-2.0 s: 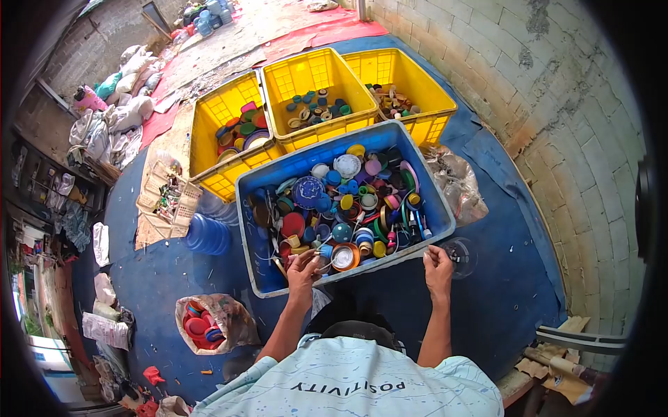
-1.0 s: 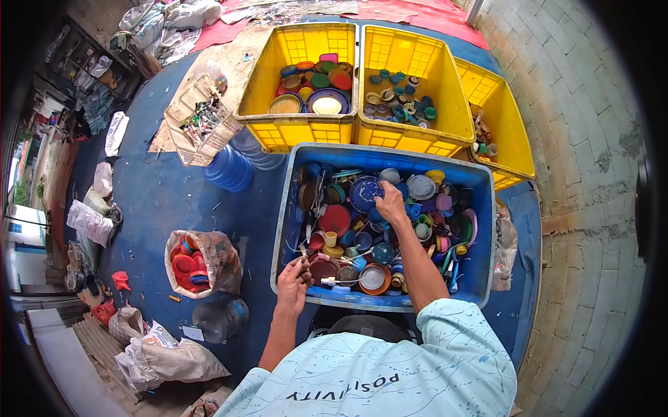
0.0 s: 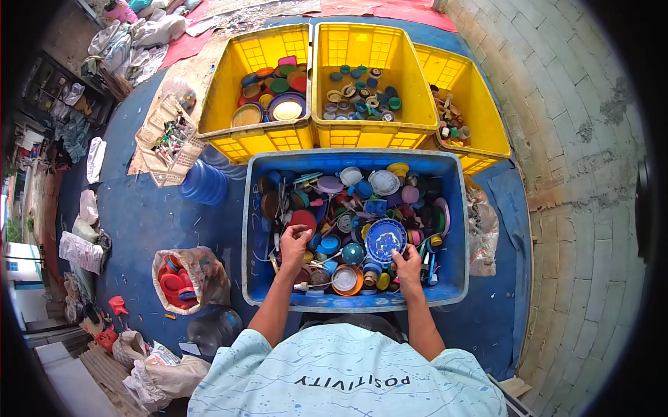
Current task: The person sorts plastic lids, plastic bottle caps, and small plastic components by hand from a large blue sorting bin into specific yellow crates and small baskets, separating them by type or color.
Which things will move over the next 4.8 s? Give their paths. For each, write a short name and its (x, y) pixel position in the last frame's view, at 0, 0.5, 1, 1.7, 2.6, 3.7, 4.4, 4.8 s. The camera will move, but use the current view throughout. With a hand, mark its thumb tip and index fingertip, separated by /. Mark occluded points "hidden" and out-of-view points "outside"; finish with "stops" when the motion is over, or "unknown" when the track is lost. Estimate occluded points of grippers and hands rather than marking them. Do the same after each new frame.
small blue speckled lid: (385, 240) (389, 249) (394, 248) (403, 231) (191, 331) (217, 181) (237, 93) (253, 50)
large blue lid with gray smears: hidden hidden hidden (315, 242) (203, 305) (208, 175) (253, 105) (262, 75)
left hand: (309, 230)/(306, 228) (324, 220)/(313, 215) (322, 225)/(316, 220) (288, 282)/(292, 278) (169, 368)/(165, 361) (143, 191)/(146, 182) (190, 90)/(196, 86) (208, 56)/(217, 75)
right hand: (394, 250)/(396, 248) (399, 260)/(401, 257) (404, 258)/(406, 256) (416, 243)/(416, 240) (194, 339)/(195, 339) (211, 195)/(217, 193) (227, 98)/(232, 100) (246, 63)/(255, 68)

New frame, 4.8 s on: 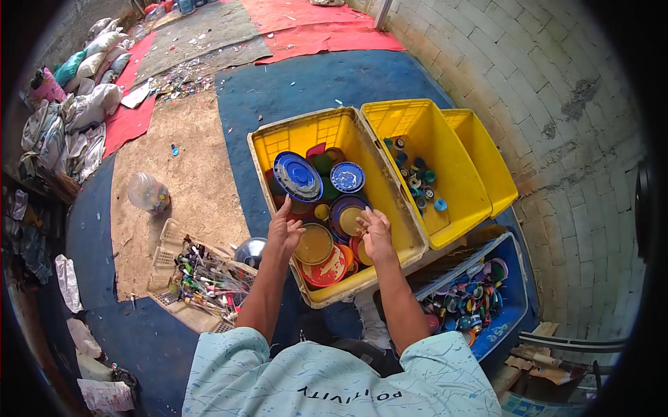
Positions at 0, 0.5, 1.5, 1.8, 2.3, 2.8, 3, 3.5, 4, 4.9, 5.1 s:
white spray pump: hidden hidden hidden hidden (483, 309) (478, 309) (477, 310) (474, 309) (486, 319) (474, 344) (472, 348)
left hand: (288, 197)/(288, 212) (371, 290)/(375, 294) (476, 347)/(473, 348) (483, 330)/(478, 330) (482, 314)/(477, 314) (479, 311)/(471, 315) (476, 314)/(470, 316) (473, 314)/(468, 314) (489, 322)/(485, 320) (479, 343)/(478, 339) (477, 347)/(476, 343)
right hand: (368, 210)/(370, 209) (394, 326)/(393, 320) (468, 404)/(469, 402) (500, 365)/(499, 362) (531, 322)/(530, 318) (536, 295)/(534, 292) (532, 294)/(530, 291) (523, 310)/(520, 306) (504, 311)/(499, 310) (486, 289)/(484, 288) (475, 290)/(474, 289)

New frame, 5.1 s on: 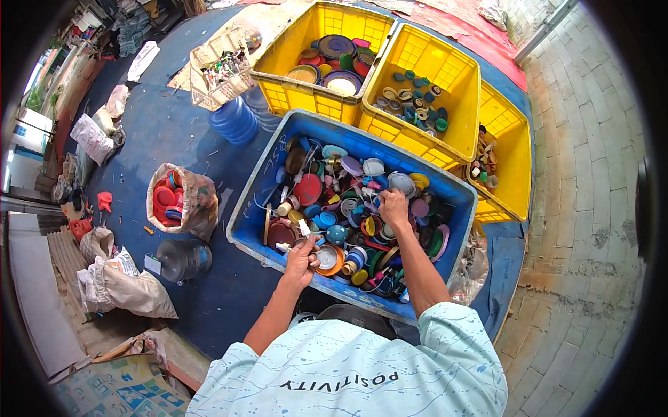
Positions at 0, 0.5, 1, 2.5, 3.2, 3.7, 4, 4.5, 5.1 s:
white spray pump: (304, 227) (320, 222) (350, 228) (170, 299) (139, 249) (146, 141) (164, 97) (177, 63) (198, 38)
pair of white spray pumps: (369, 193) (378, 208) (383, 237) (192, 285) (152, 215) (195, 117) (200, 105) (214, 59) (214, 33)
left hand: (310, 236)/(318, 238) (327, 234)/(332, 236) (354, 240)/(358, 243) (181, 310)/(183, 305) (146, 257)/(148, 255) (149, 150)/(152, 150) (164, 105)/(166, 107) (177, 68)/(178, 70) (197, 42)/(198, 45)
right hand: (381, 197)/(381, 197) (390, 214)/(390, 211) (401, 256)/(396, 257) (210, 292)/(210, 291) (160, 208)/(162, 211) (205, 120)/(203, 124) (209, 103)/(209, 107) (216, 61)/(216, 64) (217, 33)/(218, 36)

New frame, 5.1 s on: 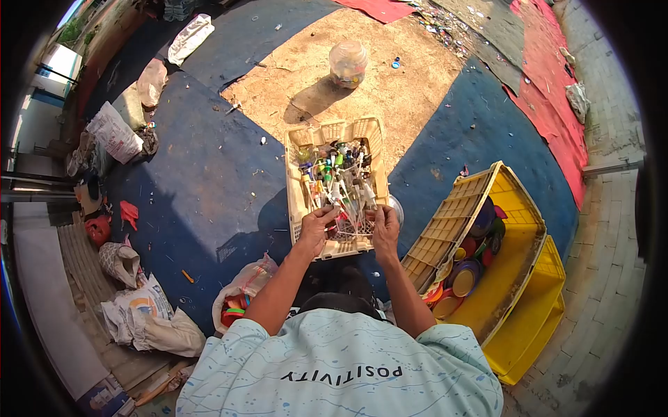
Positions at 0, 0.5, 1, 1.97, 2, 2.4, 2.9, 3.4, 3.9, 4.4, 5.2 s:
pink cap: hidden hidden hidden hidden hidden hidden hidden (470, 404) (460, 411) outside outside
purple cap: hidden hidden hidden (460, 401) (460, 401) (460, 401) (460, 401) (460, 401) (460, 401) (460, 401) (445, 412)
left hand: (336, 209)/(336, 211) (312, 250)/(317, 251) (281, 340)/(284, 344) outside outside outside outside outside outside (450, 409)/(455, 405) outside/(444, 410)
right hand: (378, 209)/(375, 207) (362, 251)/(366, 243) (326, 340)/(332, 329) outside outside outside outside (460, 409)/(470, 404) (458, 413)/(463, 406) outside outside

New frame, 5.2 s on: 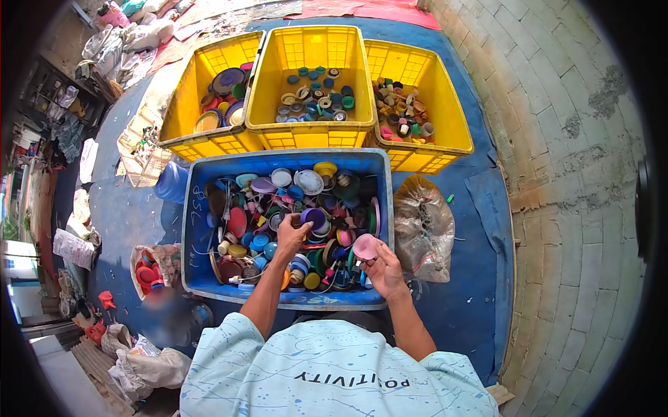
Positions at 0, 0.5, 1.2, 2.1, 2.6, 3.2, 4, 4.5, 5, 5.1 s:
pink cap: (366, 247) (400, 234) (422, 130) hidden hidden hidden hidden hidden hidden hidden
purple cap: (312, 219) (361, 218) (417, 128) hidden hidden hidden hidden hidden hidden hidden
blue cap: hidden hidden hidden hidden hidden (309, 199) (319, 244) (308, 236) (307, 111) (305, 99)
bright blue cap: hidden hidden hidden (259, 241) (259, 241) (259, 241) (260, 240) (259, 229) (277, 108) (283, 96)
left hand: (312, 222)/(303, 216) (352, 220)/(355, 219) (358, 147)/(361, 148) (277, 264)/(281, 265) (245, 271)/(249, 270) (243, 256)/(241, 254) (264, 248)/(254, 233) (258, 230)/(261, 226) (260, 110)/(270, 114) (256, 113)/(265, 116)
right hand: (380, 244)/(369, 238) (415, 233)/(401, 229) (446, 173)/(437, 170) (322, 236)/(323, 228) (301, 200)/(307, 193) (312, 203)/(320, 202) (319, 246)/(321, 246) (307, 239)/(310, 238) (318, 116)/(317, 121) (322, 115)/(322, 121)

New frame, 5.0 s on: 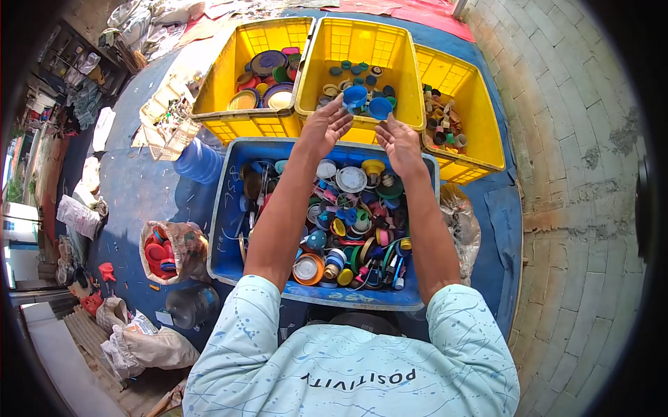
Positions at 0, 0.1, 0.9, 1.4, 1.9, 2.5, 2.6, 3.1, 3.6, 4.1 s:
yellow ridged plastic piece: hidden hidden hidden (338, 227) (348, 240) (374, 252) (373, 252) (376, 249) (425, 230) (459, 213)
teal dome cap: (316, 240) (316, 240) (316, 240) (316, 240) (316, 240) (321, 240) (323, 241) (341, 232) (394, 221) (423, 203)
left hand: (338, 96)/(342, 102) (328, 99)/(332, 104) (313, 244)/(315, 244) (314, 249)/(315, 251) (310, 245)/(311, 246) (328, 247)/(315, 238) (333, 249)/(320, 239) (346, 243)/(338, 231) (393, 223)/(393, 218) (427, 202)/(426, 199)
right hand: (392, 115)/(387, 119) (396, 114)/(390, 119) (361, 235)/(365, 233) (335, 235)/(342, 225) (350, 245)/(351, 237) (376, 258)/(374, 252) (375, 259)/(372, 252) (378, 255)/(377, 246) (435, 235)/(430, 230) (467, 219)/(462, 214)

